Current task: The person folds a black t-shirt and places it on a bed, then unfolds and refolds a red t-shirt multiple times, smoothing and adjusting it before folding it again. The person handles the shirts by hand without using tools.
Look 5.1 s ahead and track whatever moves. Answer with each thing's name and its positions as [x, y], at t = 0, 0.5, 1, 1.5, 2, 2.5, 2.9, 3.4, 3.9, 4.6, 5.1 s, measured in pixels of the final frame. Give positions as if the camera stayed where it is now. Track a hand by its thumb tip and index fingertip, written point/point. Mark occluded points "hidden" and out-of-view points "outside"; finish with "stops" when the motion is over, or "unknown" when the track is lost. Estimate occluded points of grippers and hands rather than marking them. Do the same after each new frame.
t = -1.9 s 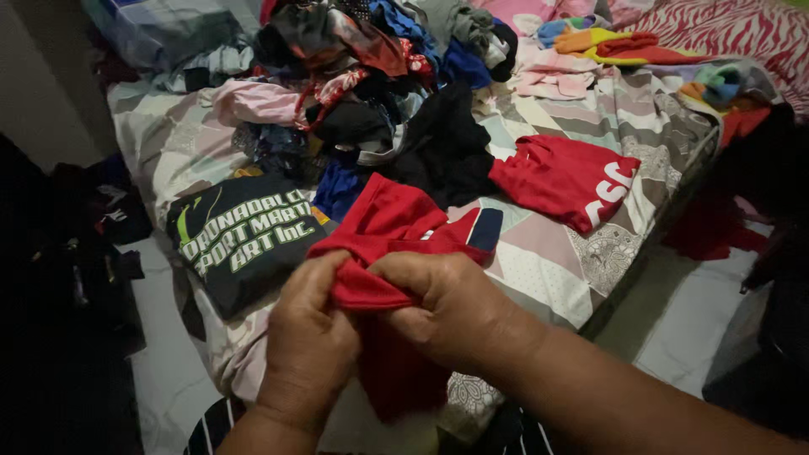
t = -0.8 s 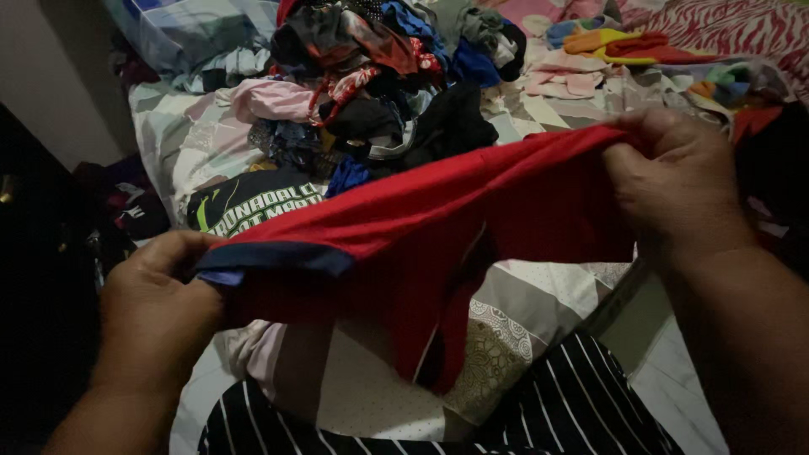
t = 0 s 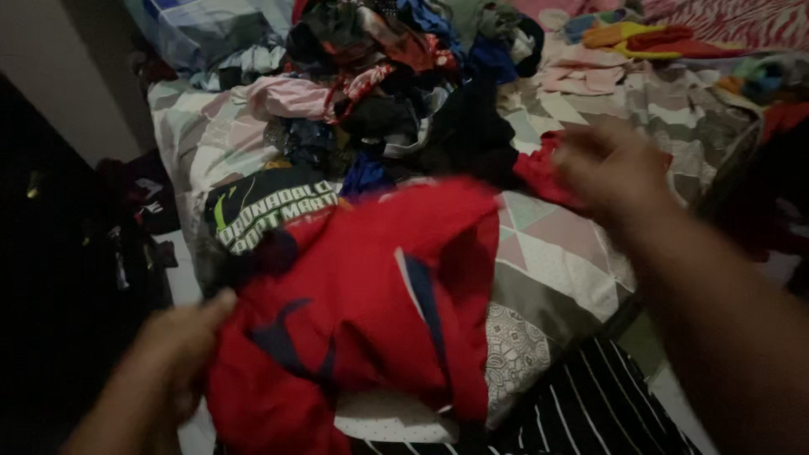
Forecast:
red t-shirt with navy panels: [367, 310] [372, 298] [379, 303] [384, 328] [335, 321] [341, 314] [305, 286] [421, 267] [412, 346] [402, 351] [407, 346]
left hand: [226, 299]/[216, 339] [298, 257]/[282, 240] [314, 271]/[305, 263] [355, 277]/[386, 281] [235, 226]/[241, 226] [320, 275]/[337, 256] [177, 229]/[208, 203] [229, 245]/[251, 228] [256, 312]/[253, 322] [220, 305]/[234, 316] [219, 302]/[228, 315]
right hand: [561, 158]/[564, 140] [424, 314]/[440, 303] [424, 283]/[413, 277] [373, 278]/[362, 268] [420, 254]/[410, 244] [412, 287]/[392, 267] [497, 283]/[462, 249] [612, 194]/[594, 176] [527, 276]/[544, 271] [528, 274]/[530, 279] [523, 298]/[518, 296]

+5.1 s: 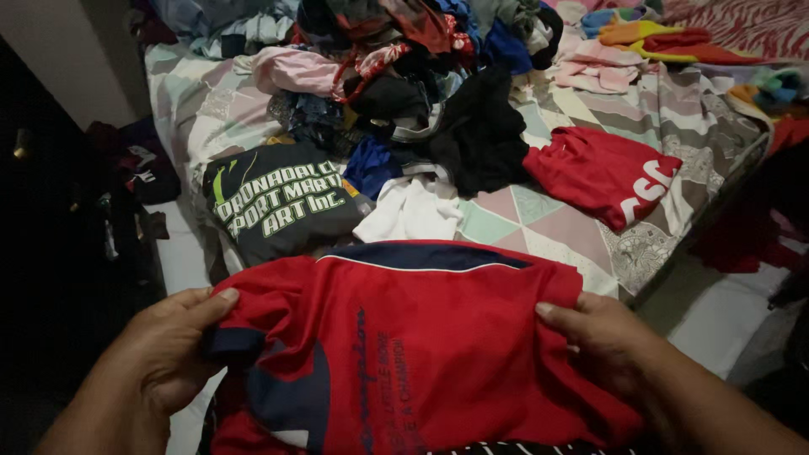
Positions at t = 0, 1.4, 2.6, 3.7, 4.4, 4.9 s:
red t-shirt with navy panels: [417, 348] [412, 338] [430, 304] [430, 261] [432, 173] [446, 235]
left hand: [226, 292]/[234, 306] [179, 303]/[167, 280] [414, 244]/[408, 234] [445, 305]/[440, 303] [383, 239]/[373, 230] [261, 291]/[254, 282]
right hand: [538, 305]/[530, 302] [627, 285]/[628, 265] [464, 242]/[464, 236] [467, 291]/[462, 284] [507, 218]/[506, 210] [634, 261]/[636, 248]

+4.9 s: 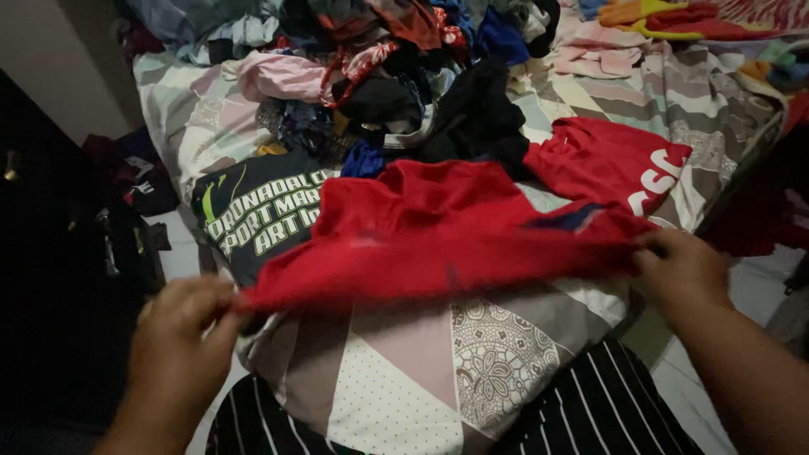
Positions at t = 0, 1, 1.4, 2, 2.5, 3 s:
red t-shirt with navy panels: [436, 240] [438, 287] [447, 285] [426, 288] stops
left hand: [242, 312]/[235, 302] [289, 370]/[284, 361] [337, 282]/[327, 265] [342, 280]/[342, 254] [321, 256]/[323, 248] [295, 265]/[294, 253]
right hand: [639, 255]/[640, 241] [451, 368]/[449, 353] [394, 307]/[389, 293] [352, 271]/[352, 266] [366, 272]/[369, 266] [376, 257]/[376, 250]

